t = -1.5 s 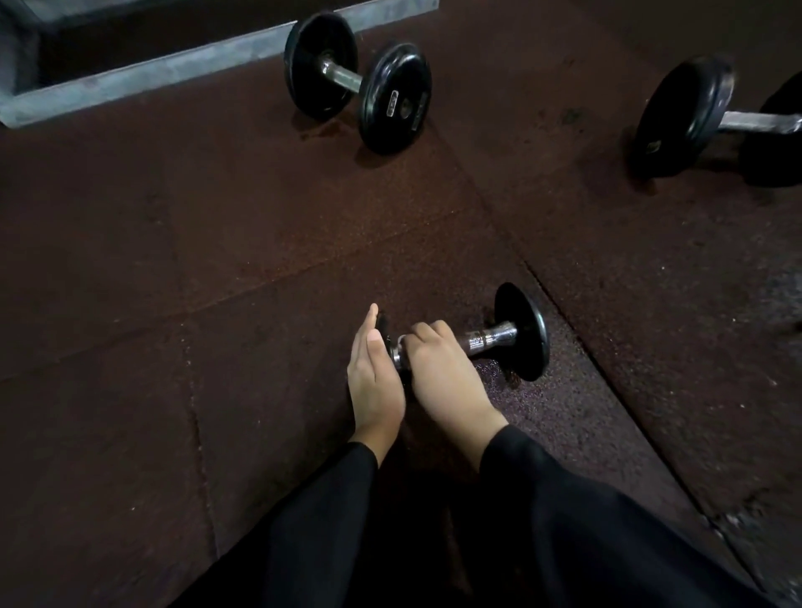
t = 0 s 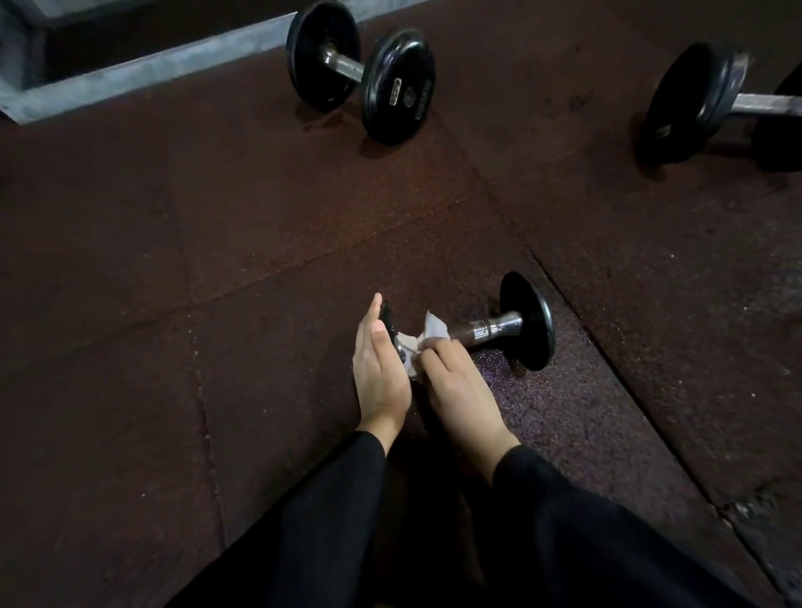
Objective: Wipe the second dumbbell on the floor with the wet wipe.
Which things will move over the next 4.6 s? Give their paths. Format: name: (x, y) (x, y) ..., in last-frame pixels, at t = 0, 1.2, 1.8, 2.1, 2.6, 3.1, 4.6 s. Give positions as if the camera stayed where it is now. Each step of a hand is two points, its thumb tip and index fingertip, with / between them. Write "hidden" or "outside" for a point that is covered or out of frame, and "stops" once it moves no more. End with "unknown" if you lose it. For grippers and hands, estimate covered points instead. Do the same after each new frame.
white wet wipe: (424, 338) hidden (411, 330) (456, 330) (467, 325) (466, 316) (503, 311)
right hand: (417, 370)/(418, 367) (436, 313)/(431, 315) (422, 339)/(410, 329) (461, 356)/(458, 342) (479, 334)/(475, 325) (487, 322)/(475, 305) (502, 342)/(498, 333)

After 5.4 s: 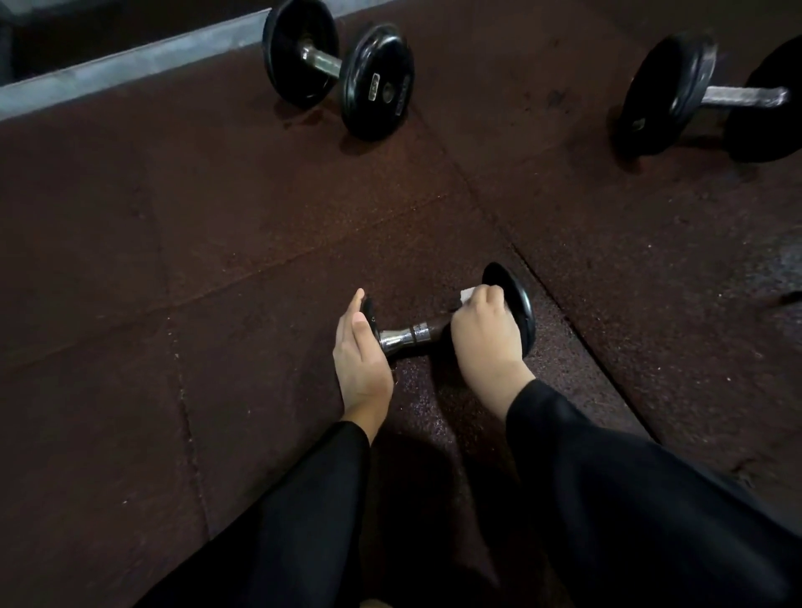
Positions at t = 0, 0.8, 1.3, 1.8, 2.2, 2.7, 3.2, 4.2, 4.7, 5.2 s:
white wet wipe: (467, 296) (459, 305) (453, 311) (382, 328) (393, 334) (423, 327) (455, 311) (483, 287) (470, 282) (458, 276)
small dumbbell with chrome handle and thin black plates: (439, 328) (438, 330) (438, 331) (441, 328) (439, 328) (441, 327) (437, 329) (440, 327) (437, 342) (429, 310)
left hand: (354, 314)/(359, 289) (357, 315)/(360, 290) (354, 317)/(359, 288) (354, 318)/(359, 289) (352, 316)/(360, 288) (356, 316)/(360, 287) (355, 316)/(359, 288) (397, 353)/(353, 306) (378, 346)/(365, 314) (351, 275)/(358, 285)
right hand: (468, 308)/(471, 299) (460, 299)/(459, 291) (470, 323)/(462, 319) (403, 343)/(396, 347) (413, 357)/(401, 340) (439, 355)/(437, 329) (471, 331)/(469, 327) (476, 335)/(486, 323) (466, 313)/(468, 304) (456, 287)/(451, 284)

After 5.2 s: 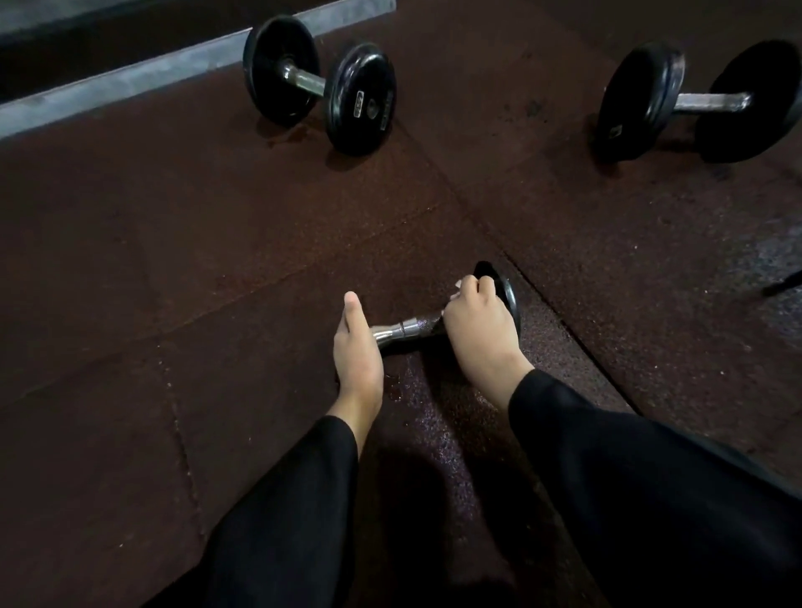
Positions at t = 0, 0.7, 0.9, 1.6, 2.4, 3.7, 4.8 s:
white wet wipe: (457, 288) (387, 322) (374, 325) (396, 338) (386, 324) (422, 320) hidden
left hand: (350, 294)/(356, 302) (350, 284)/(367, 297) (347, 290)/(377, 300) (349, 293)/(360, 299) (350, 296)/(364, 300) (350, 299)/(355, 299) (350, 299)/(350, 304)
right hand: (457, 299)/(450, 296) (403, 320)/(384, 310) (396, 339)/(380, 328) (418, 362)/(401, 342) (407, 341)/(403, 346) (439, 341)/(429, 330) (460, 293)/(452, 282)

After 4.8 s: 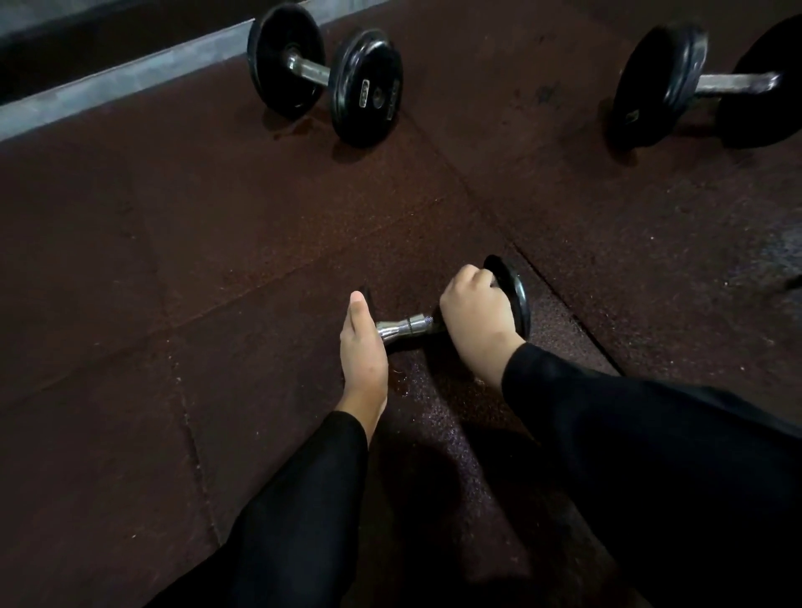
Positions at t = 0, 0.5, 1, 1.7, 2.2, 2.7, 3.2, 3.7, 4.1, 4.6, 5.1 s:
white wet wipe: hidden hidden hidden hidden (423, 289) (381, 312) (378, 309) (372, 310) (388, 327) (401, 303) (412, 299)
small dumbbell with chrome handle and thin black plates: (436, 321) (437, 321) (438, 323) (431, 327) (427, 314) stops
left hand: (355, 293)/(356, 297) (362, 288)/(363, 294) (385, 357)/(361, 316) (368, 307)/(373, 339) (355, 270)/(361, 283) (351, 269)/(377, 281) (351, 268)/(370, 278) (351, 269)/(375, 283) (350, 269)/(359, 280) stops
right hand: (468, 287)/(459, 275) (469, 313)/(475, 296) (469, 299)/(465, 277) (462, 298)/(457, 281) (444, 286)/(432, 277) (400, 336)/(392, 324) (404, 334)/(398, 326) (395, 320)/(382, 308) (403, 329)/(387, 308) (425, 328)/(416, 318) (431, 299)/(422, 295)

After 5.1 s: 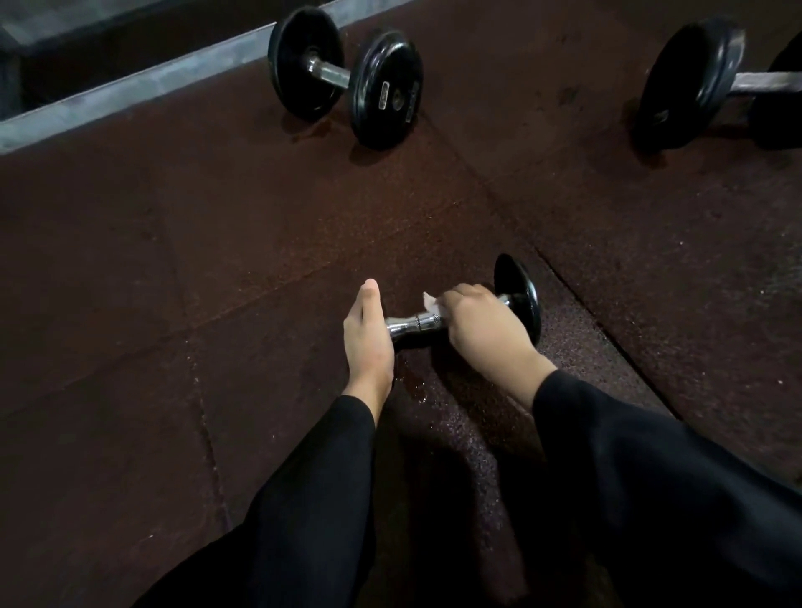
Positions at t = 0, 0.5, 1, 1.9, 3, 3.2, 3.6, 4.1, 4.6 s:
white wet wipe: (431, 303) (452, 316) (460, 322) (473, 287) (464, 311) (459, 303) (466, 296) (464, 293) (461, 290)
right hand: (450, 304)/(441, 299) (456, 361)/(428, 325) (483, 351)/(471, 298) (471, 306)/(478, 295) (492, 357)/(485, 294) (481, 333)/(475, 301) (478, 320)/(490, 283) (459, 284)/(463, 280) (477, 295)/(478, 283)

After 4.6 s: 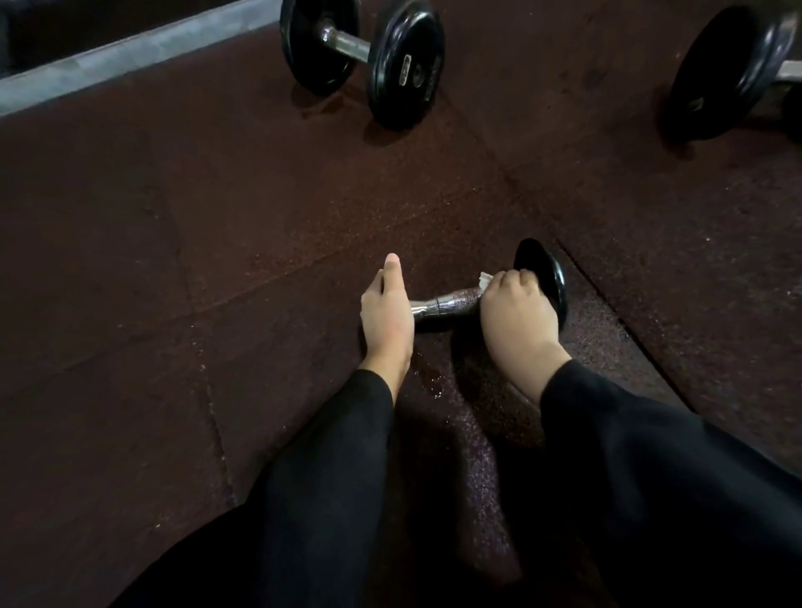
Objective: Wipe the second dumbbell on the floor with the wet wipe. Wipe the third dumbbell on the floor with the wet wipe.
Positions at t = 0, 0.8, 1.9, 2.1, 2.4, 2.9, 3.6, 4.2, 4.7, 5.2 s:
white wet wipe: (485, 282) (454, 291) (432, 349) (407, 299) (425, 334) (447, 306) (542, 332) (663, 248) hidden hidden
left hand: (390, 254)/(400, 272) (394, 254)/(400, 265) (392, 256)/(407, 267) (393, 259)/(414, 286) (391, 258)/(408, 266) (392, 257)/(403, 266) (391, 266)/(395, 276) (466, 91)/(447, 111) unknown
right hand: (503, 288)/(501, 275) (464, 338)/(463, 323) (430, 327)/(434, 333) (412, 330)/(416, 326) (425, 334)/(431, 335) (454, 306)/(459, 310) (506, 303)/(513, 301) (653, 296)/(689, 259) unknown

